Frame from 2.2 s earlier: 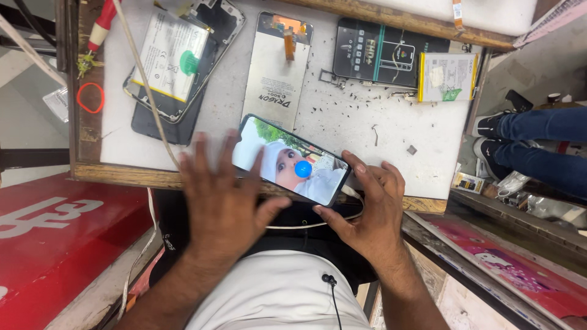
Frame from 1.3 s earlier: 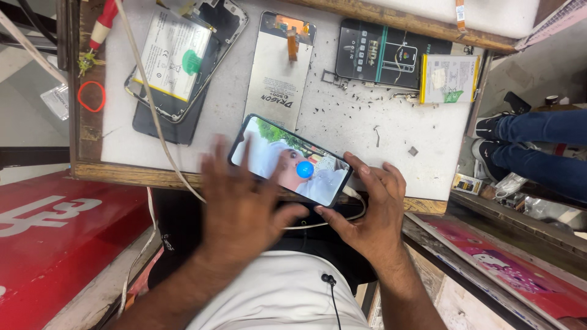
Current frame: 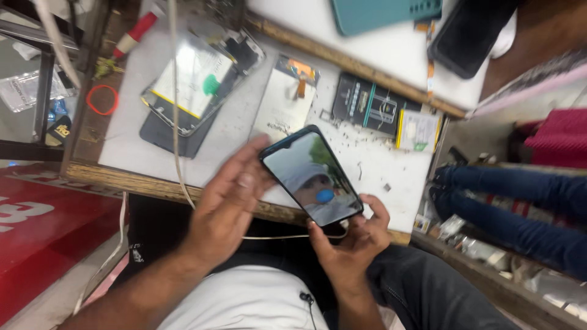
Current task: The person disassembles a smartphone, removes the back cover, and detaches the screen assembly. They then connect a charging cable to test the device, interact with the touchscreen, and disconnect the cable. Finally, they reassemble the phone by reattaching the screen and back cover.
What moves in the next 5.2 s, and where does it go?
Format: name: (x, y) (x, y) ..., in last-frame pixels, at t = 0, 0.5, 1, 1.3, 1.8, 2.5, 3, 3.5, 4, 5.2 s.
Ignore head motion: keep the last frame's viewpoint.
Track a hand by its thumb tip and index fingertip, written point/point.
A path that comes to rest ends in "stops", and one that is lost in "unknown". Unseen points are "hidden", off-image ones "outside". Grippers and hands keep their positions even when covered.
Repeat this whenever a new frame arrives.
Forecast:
teal-edged smartphone with loose screen: (311, 178) (286, 163) (306, 181) (311, 177) (312, 193) (339, 205) (346, 230) (352, 216) (373, 206) (341, 199)
left hand: (251, 177)/(268, 140) (255, 143)/(278, 128) (279, 162)/(300, 149) (284, 165)/(282, 117) (299, 175)/(315, 146) (297, 183)/(310, 143) (302, 192)/(316, 176) (297, 190)/(300, 164) (329, 242)/(318, 234) (285, 202)/(295, 188)
right hand: (310, 223)/(362, 217) (343, 190)/(309, 165) (338, 198)/(298, 188) (340, 200)/(284, 180) (325, 229)/(311, 177) (372, 227)/(319, 196) (357, 280)/(318, 211) (329, 280)/(327, 199) (319, 232)/(375, 198) (371, 248)/(326, 206)

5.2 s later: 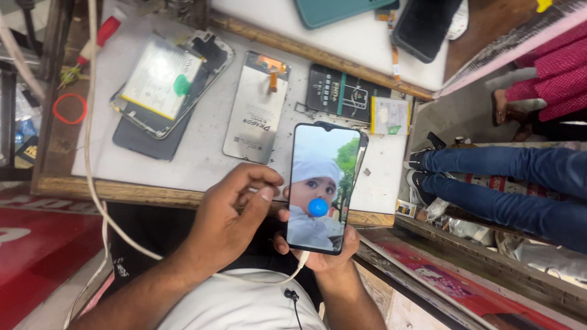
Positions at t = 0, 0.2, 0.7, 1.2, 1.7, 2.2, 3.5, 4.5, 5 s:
teal-edged smartphone with loose screen: (324, 187) (326, 187) (313, 187) (313, 182) (309, 178) (271, 162) (307, 157) (320, 162) (314, 170)
white charging cable: (99, 206) (99, 206) (99, 206) (99, 206) (99, 206) (99, 206) (99, 194) (75, 177) (61, 179)
left hand: (268, 193)/(277, 180) (274, 191)/(294, 184) (270, 169)/(291, 183) (275, 170)/(300, 176) (275, 170)/(296, 185) (237, 155)/(260, 163) (273, 223)/(263, 214) (277, 216)/(275, 197) (260, 211)/(253, 198)
right hand: (357, 230)/(310, 195) (357, 226)/(310, 192) (290, 242)/(299, 187) (309, 238)/(288, 190) (338, 212)/(291, 181) (309, 202)/(315, 170) (323, 169)/(312, 152) (341, 172)/(322, 155) (321, 188)/(307, 185)

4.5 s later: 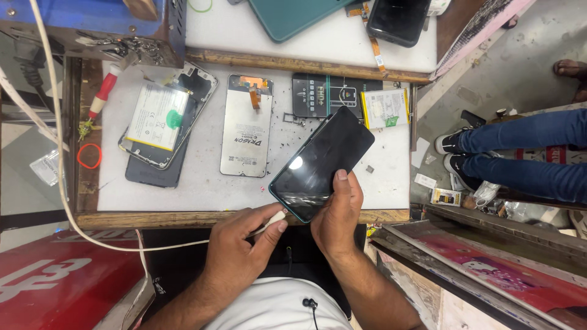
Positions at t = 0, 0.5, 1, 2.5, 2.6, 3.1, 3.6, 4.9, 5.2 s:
teal-edged smartphone with loose screen: (322, 165) (318, 173) (308, 184) (301, 169) (303, 169) (298, 169) (294, 182) (293, 191) (291, 188)
white charging cable: (70, 215) (68, 218) (65, 203) (65, 226) stops
left hand: (284, 224)/(281, 205) (270, 220)/(263, 209) (270, 237)/(248, 182) (303, 216)/(291, 146) (300, 217)/(286, 141) (293, 213)/(277, 138) (289, 200)/(265, 148) (270, 170)/(281, 181) (267, 171)/(277, 185)
right hand: (343, 172)/(324, 157) (328, 190)/(315, 189) (313, 208)/(300, 208) (325, 179)/(297, 174) (320, 179)/(294, 177) (311, 182)/(294, 186) (316, 191)/(296, 193) (325, 193)/(301, 194) (322, 184)/(299, 186)

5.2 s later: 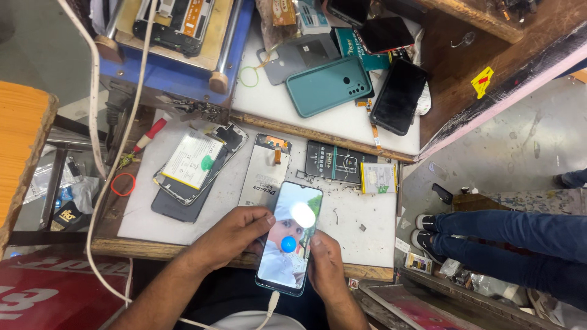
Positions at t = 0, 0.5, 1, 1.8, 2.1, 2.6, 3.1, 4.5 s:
teal-edged smartphone with loose screen: (290, 237) (283, 238) (283, 229) (284, 222) (283, 224) (279, 216) (283, 209) (285, 219)
left hand: (271, 219)/(278, 233) (265, 216)/(274, 234) (261, 214)/(274, 225) (262, 219)/(263, 230) (264, 219)/(265, 231) (255, 202)/(267, 213) (265, 187)/(280, 196) (269, 223)/(269, 235)
right hand: (318, 237)/(294, 237) (312, 246)/(287, 237) (311, 232)/(295, 234) (304, 236)/(298, 238) (307, 236)/(302, 239) (340, 238)/(334, 247) (305, 181)/(270, 165) (267, 265)/(306, 201)

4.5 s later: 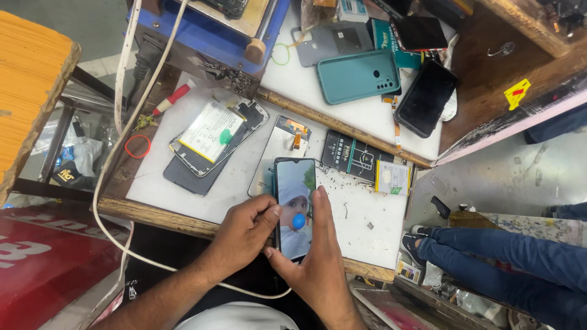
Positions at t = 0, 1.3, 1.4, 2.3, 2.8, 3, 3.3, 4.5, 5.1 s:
teal-edged smartphone with loose screen: (295, 207) (283, 207) (284, 207) (282, 210) (284, 210) (284, 210) (286, 211) stops
left hand: (279, 209)/(276, 221) (257, 179)/(264, 166) (262, 179)/(269, 167) (272, 175)/(275, 168) (275, 178)/(279, 171) (276, 179)/(280, 172) (277, 179)/(279, 172) (275, 176)/(277, 171) (283, 186)/(281, 175)
right hand: (271, 250)/(321, 191) (276, 243)/(325, 190) (275, 243)/(324, 190) (283, 245)/(326, 192) (293, 241)/(335, 191) (295, 241)/(337, 191) (298, 240)/(338, 191) (296, 239)/(336, 193) (302, 239)/(340, 192)

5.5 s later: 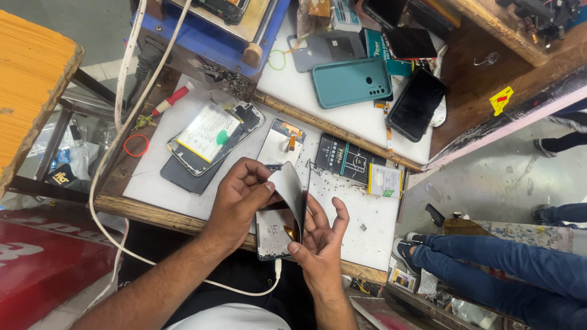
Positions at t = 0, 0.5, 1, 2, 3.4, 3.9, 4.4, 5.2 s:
teal-edged smartphone with loose screen: (281, 213) (281, 212) (280, 209) (277, 200) (209, 144) stops
bare phone frame with black patch: (221, 10) (221, 10) hidden hidden hidden (362, 213) (344, 215) (330, 214)
red and white screwdriver: (166, 104) (166, 104) (166, 104) (166, 104) (166, 104) (166, 104) (166, 104) (180, 97)
left hand: (270, 185)/(268, 177) (266, 184)/(269, 176) (260, 184)/(264, 162) (287, 227)/(281, 183) outside (307, 226)/(318, 225) (302, 208)/(288, 203) (193, 92)/(189, 84)
right hand: (290, 242)/(332, 197) (289, 242)/(332, 199) (259, 251)/(299, 206) (272, 273)/(272, 256) (309, 243)/(306, 236) (350, 233)/(362, 209) (342, 228)/(341, 215) (349, 225)/(353, 214)

